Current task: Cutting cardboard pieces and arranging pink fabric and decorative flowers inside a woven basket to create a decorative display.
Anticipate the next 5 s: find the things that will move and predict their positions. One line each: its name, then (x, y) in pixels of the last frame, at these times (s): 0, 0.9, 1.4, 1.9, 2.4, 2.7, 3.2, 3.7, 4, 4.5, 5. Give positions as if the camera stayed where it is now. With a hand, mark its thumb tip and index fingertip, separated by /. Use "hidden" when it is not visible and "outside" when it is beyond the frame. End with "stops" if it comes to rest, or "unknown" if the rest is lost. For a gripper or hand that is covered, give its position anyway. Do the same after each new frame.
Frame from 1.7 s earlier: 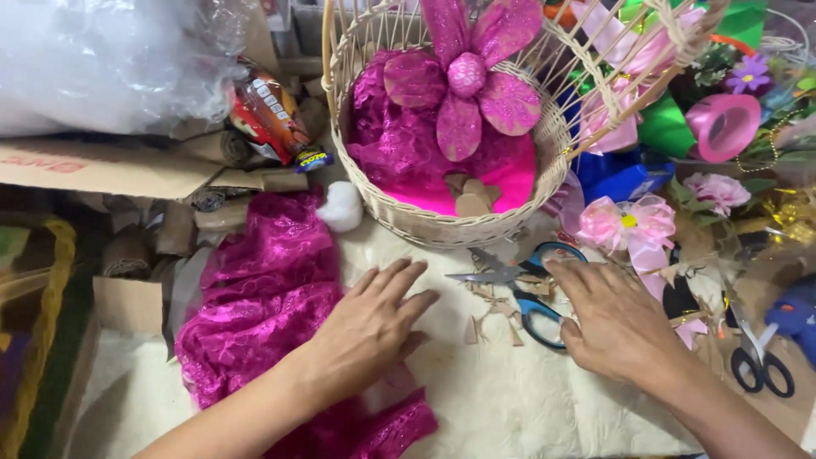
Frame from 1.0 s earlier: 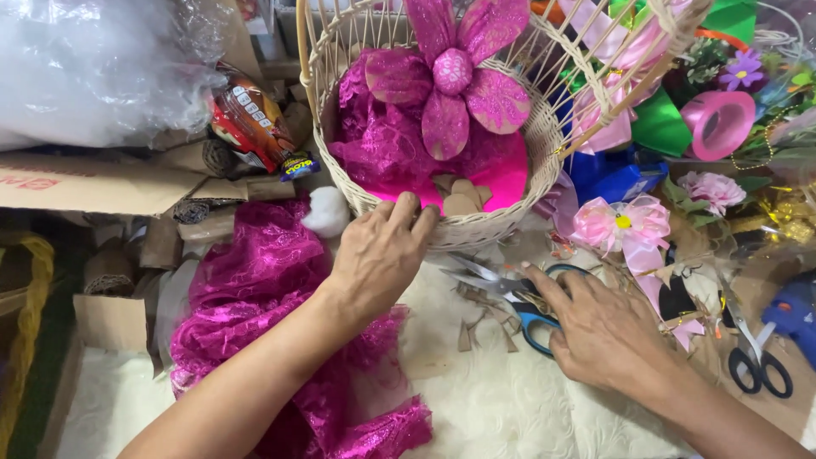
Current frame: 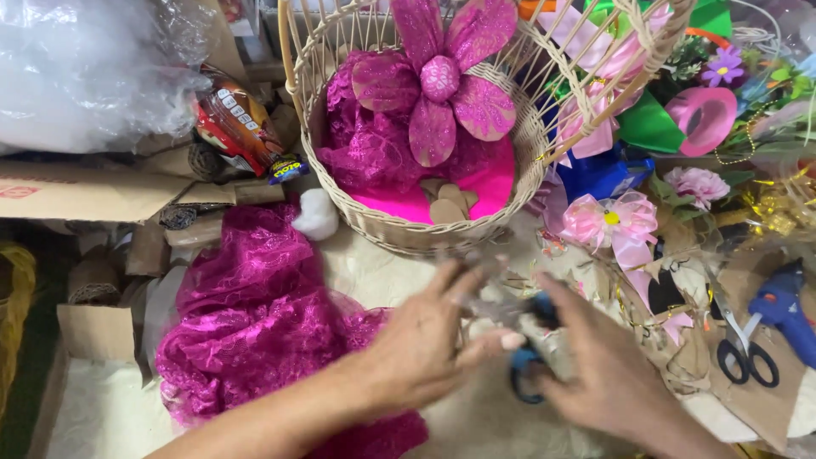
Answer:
blue-handled scissors: (520, 329) (361, 335) (360, 331) (360, 330) (356, 323) stops
pink ribbon bow with daisy: (611, 222) (611, 222) (611, 222) (611, 222) (605, 227) (619, 222) (617, 224) (617, 224) (616, 224) (622, 213) (629, 233)
pile of small cardboard scraps: (475, 313) (469, 314) (523, 349) (531, 348) stops
bunch of colourful flower stamens: hidden (577, 297) (556, 303) (533, 310) (567, 292) stops
left hand: (518, 342)/(504, 260) (357, 307)/(352, 322) (348, 303)/(335, 352) (397, 333)/(374, 336) (491, 306)/(484, 265) (473, 277)/(478, 250) (462, 262)/(470, 247) (460, 274)/(480, 245) (465, 276)/(477, 257) (467, 269)/(479, 255) (464, 269)/(478, 255)
right hand: (526, 371)/(540, 275) (460, 314)/(451, 272) (523, 289)/(502, 268) (544, 302)/(528, 286) (545, 285)/(534, 265) (525, 259)/(530, 253) (528, 292)/(519, 287) (539, 339)/(516, 317) (608, 275)/(583, 252) (576, 248)/(565, 232) (517, 229)/(527, 207)

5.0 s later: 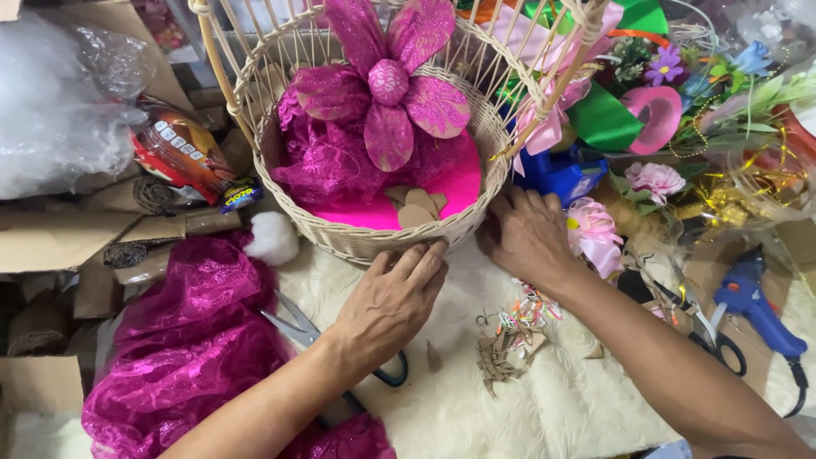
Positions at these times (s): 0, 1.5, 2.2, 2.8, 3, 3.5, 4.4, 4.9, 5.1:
pink ribbon bow with daisy: (589, 233) (571, 225) (577, 222) (609, 210) (610, 203) (587, 206) stops
left hand: (427, 281)/(440, 266) (481, 321)/(490, 289) (503, 293)/(520, 251) (458, 306)/(477, 257) (452, 305)/(467, 259) (451, 303)/(464, 270) (492, 343)/(518, 315) (508, 320)/(513, 291) (519, 326)/(527, 308)
right hand: (483, 234)/(492, 212) (581, 263)/(560, 238) (575, 284)/(565, 267) (630, 250)/(636, 242) (624, 248)/(628, 229) (548, 252)/(559, 246) (575, 306)/(575, 322) (580, 303)/(571, 306) (594, 297)/(590, 309)

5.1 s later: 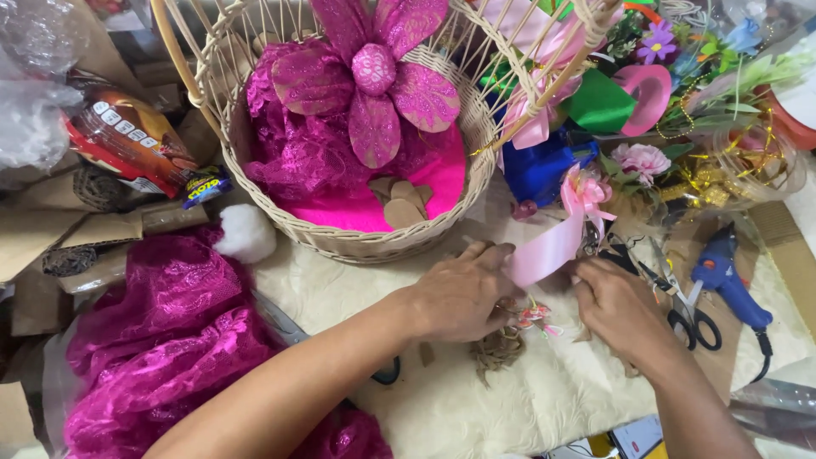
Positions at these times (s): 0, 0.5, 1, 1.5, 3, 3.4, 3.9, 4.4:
bunch of colourful flower stamens: (528, 314) (505, 306) (497, 298) (506, 295) stops
left hand: (512, 319)/(518, 299) (478, 273)/(496, 251) (455, 319)/(463, 283) (452, 309)/(454, 287) (424, 357)/(426, 350) (435, 350)/(443, 351) (493, 357)/(492, 331) (495, 346)/(489, 345)
right hand: (583, 284)/(578, 296) (542, 327)/(521, 302) (515, 291)/(506, 279) (525, 288)/(518, 278) (479, 380)/(476, 355) (490, 383)/(482, 372) (520, 338)/(513, 339) (561, 323)/(549, 327)

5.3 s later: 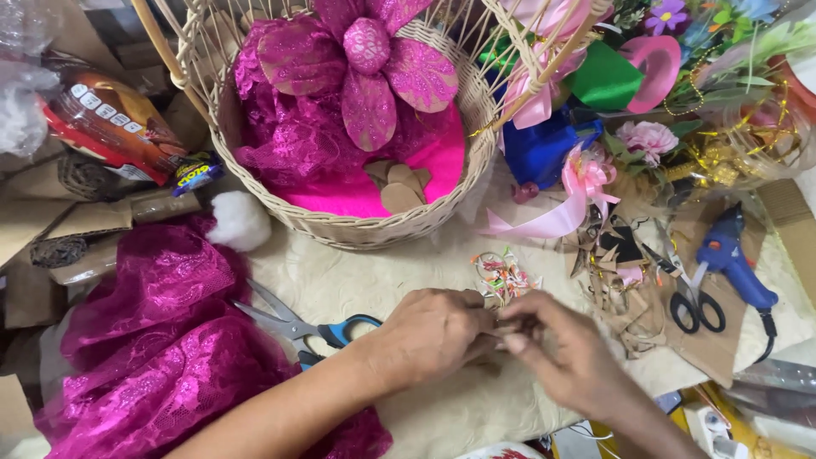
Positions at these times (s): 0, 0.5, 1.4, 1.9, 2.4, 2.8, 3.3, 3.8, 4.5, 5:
pink ribbon bow with daisy: (585, 176) (585, 176) (585, 176) (585, 176) (585, 176) (593, 169) (573, 187) stops
gold twist tie: hidden hidden (640, 238) (703, 209) (579, 156) (523, 174) (519, 224) stops
left hand: (497, 347)/(481, 331) (494, 329)/(486, 324) (478, 319)/(477, 310) (475, 316)/(476, 304) (465, 305)/(466, 300) (449, 294)/(451, 283) (441, 336)/(441, 314) (453, 338)/(455, 328) (497, 368)/(478, 345) (491, 334)/(508, 294)
right hand: (507, 341)/(501, 323) (645, 266)/(641, 272) (648, 259)/(644, 244) (730, 230)/(739, 215) (594, 176)/(593, 165) (531, 188)/(526, 170) (509, 323)/(522, 308) (499, 312)/(506, 302) (526, 302)/(530, 296) (512, 325)/(516, 322)

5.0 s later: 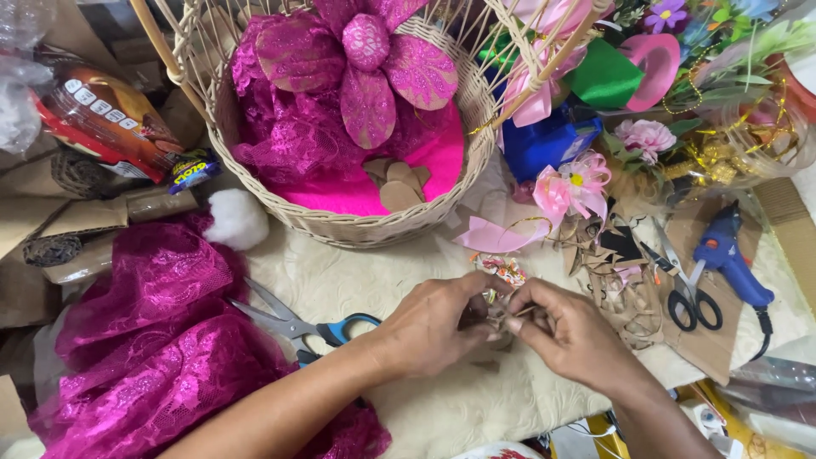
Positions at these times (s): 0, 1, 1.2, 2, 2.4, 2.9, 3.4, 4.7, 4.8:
left hand: (490, 333)/(506, 293) (481, 304)/(488, 291) (473, 290)/(482, 281) (487, 298)/(490, 286) (502, 303)/(480, 299) (477, 275)/(481, 259) (455, 268)/(469, 253) (446, 271)/(448, 266) (447, 271)/(449, 267)
right hand: (511, 324)/(514, 321) (532, 305)/(511, 285) (554, 261)/(535, 244) (514, 290)/(492, 262) (492, 286)/(477, 300) (650, 235)/(612, 251) (534, 241)/(519, 211) (508, 269)/(505, 262) (517, 267)/(509, 260)

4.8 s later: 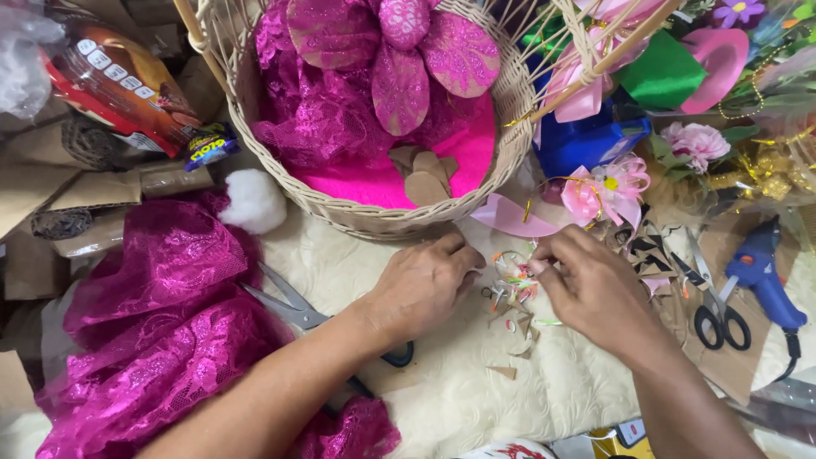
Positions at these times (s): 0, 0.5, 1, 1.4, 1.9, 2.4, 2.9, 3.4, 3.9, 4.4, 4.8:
short pink string: hidden hidden hidden hidden hidden (554, 289) (589, 297) (626, 287) (687, 267) hidden hidden
left hand: (471, 271)/(472, 266) (501, 297)/(501, 290) (497, 284)/(496, 281) (474, 269)/(472, 266) (486, 296)/(492, 275) (472, 291)/(483, 279) (472, 293)/(475, 287) (498, 304)/(488, 283) (487, 309)/(484, 278) (478, 298)/(471, 293) (481, 300)/(473, 290)
right hand: (544, 272)/(537, 264) (526, 284)/(518, 291) (527, 291)/(523, 291) (543, 300)/(535, 291) (526, 306)/(527, 301) (553, 297)/(560, 298) (619, 301)/(608, 294) (657, 287)/(641, 278) (684, 269)/(683, 250) (572, 316)/(558, 304) (551, 301)/(513, 277)

